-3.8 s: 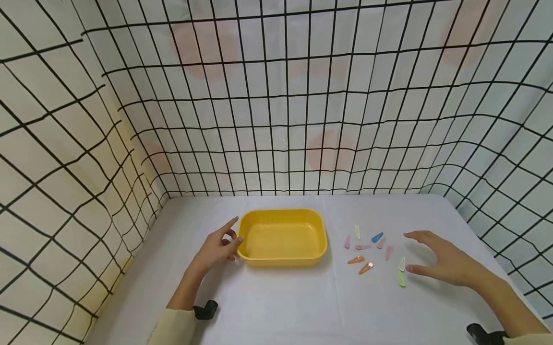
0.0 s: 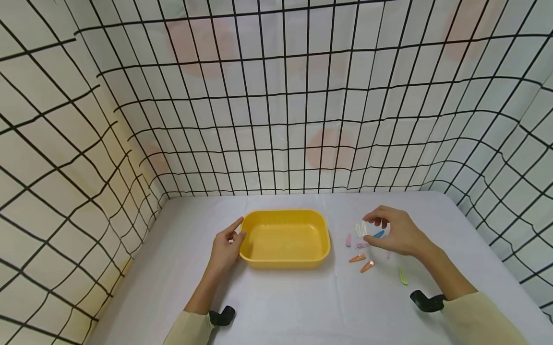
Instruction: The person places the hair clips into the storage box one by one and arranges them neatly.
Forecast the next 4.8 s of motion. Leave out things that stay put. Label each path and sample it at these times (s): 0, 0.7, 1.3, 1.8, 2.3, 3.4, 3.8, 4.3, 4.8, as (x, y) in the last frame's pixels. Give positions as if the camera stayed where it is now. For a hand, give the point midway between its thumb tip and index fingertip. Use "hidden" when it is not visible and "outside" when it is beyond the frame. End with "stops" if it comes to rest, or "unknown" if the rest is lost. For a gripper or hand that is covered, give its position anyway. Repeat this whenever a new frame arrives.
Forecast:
white hair clip: (364, 228) (325, 226) (299, 228) (273, 232) (258, 236) (253, 242) stops
right hand: (367, 230) (328, 228) (302, 229) (277, 233) (261, 236) (257, 243) (258, 242) (272, 233) (302, 226)

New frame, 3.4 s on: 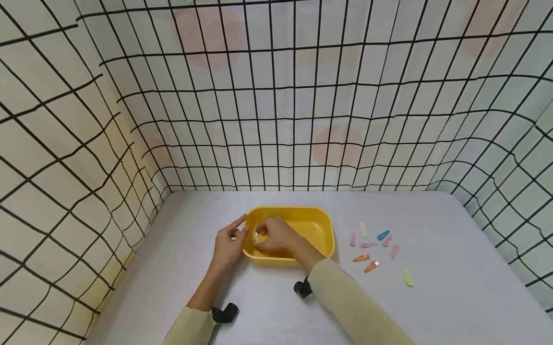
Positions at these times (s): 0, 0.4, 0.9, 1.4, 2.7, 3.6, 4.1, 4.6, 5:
right hand: (260, 240) (261, 239) (276, 231) (307, 224) (401, 241) (416, 265) (412, 272) (410, 274) (409, 275)

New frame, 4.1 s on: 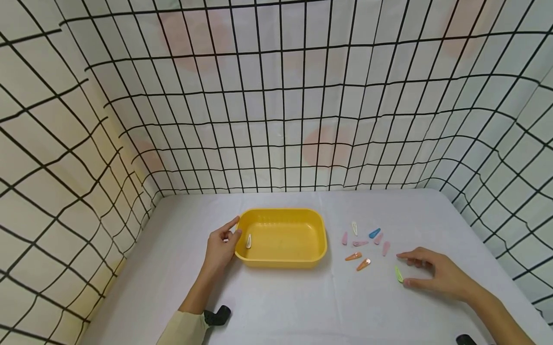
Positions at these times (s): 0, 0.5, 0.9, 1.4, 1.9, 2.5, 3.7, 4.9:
light green hair clip: (398, 274) (398, 273) (399, 273) (399, 272) (399, 265) (390, 244) (322, 223) (278, 228)
right hand: (403, 268) (400, 271) (399, 271) (399, 273) (399, 265) (391, 245) (325, 224) (281, 230)

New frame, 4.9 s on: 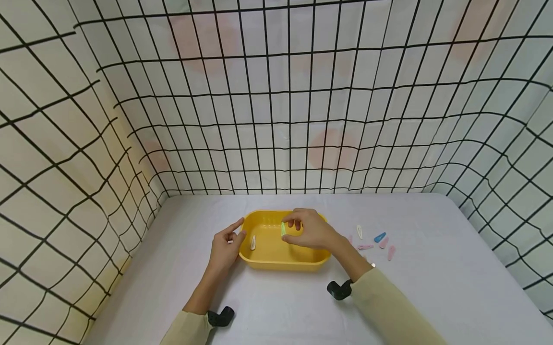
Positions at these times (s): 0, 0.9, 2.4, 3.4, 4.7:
light green hair clip: (283, 229) (263, 235) (258, 242) stops
right hand: (287, 231) (266, 236) (261, 243) (290, 230) (383, 237)

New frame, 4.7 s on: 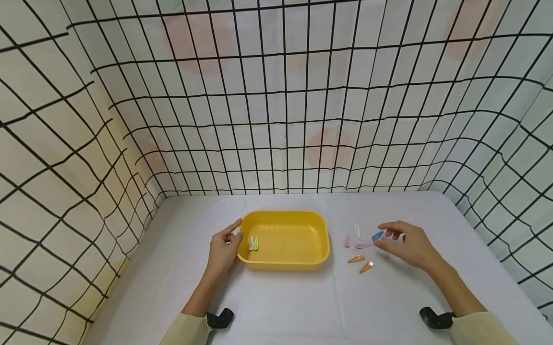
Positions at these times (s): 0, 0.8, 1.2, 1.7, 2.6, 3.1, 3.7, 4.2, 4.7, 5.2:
pink hair clip: (387, 256) (387, 256) (388, 250) (389, 251) (385, 240) (368, 228) (341, 220) (310, 219) (292, 221) (271, 229)
right hand: (380, 236) (390, 252) (389, 252) (390, 253) (387, 241) (371, 231) (344, 222) (313, 221) (294, 224) (274, 230)

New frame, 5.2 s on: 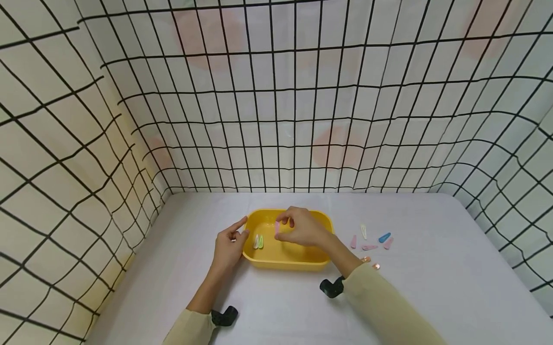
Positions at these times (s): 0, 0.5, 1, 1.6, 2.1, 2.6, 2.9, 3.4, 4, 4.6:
pink hair clip: (277, 228) (268, 235) (267, 240) stops
right hand: (280, 230) (271, 236) (269, 241) (268, 242) (271, 236) (290, 231) (302, 227) (337, 223) (377, 230) (392, 240)

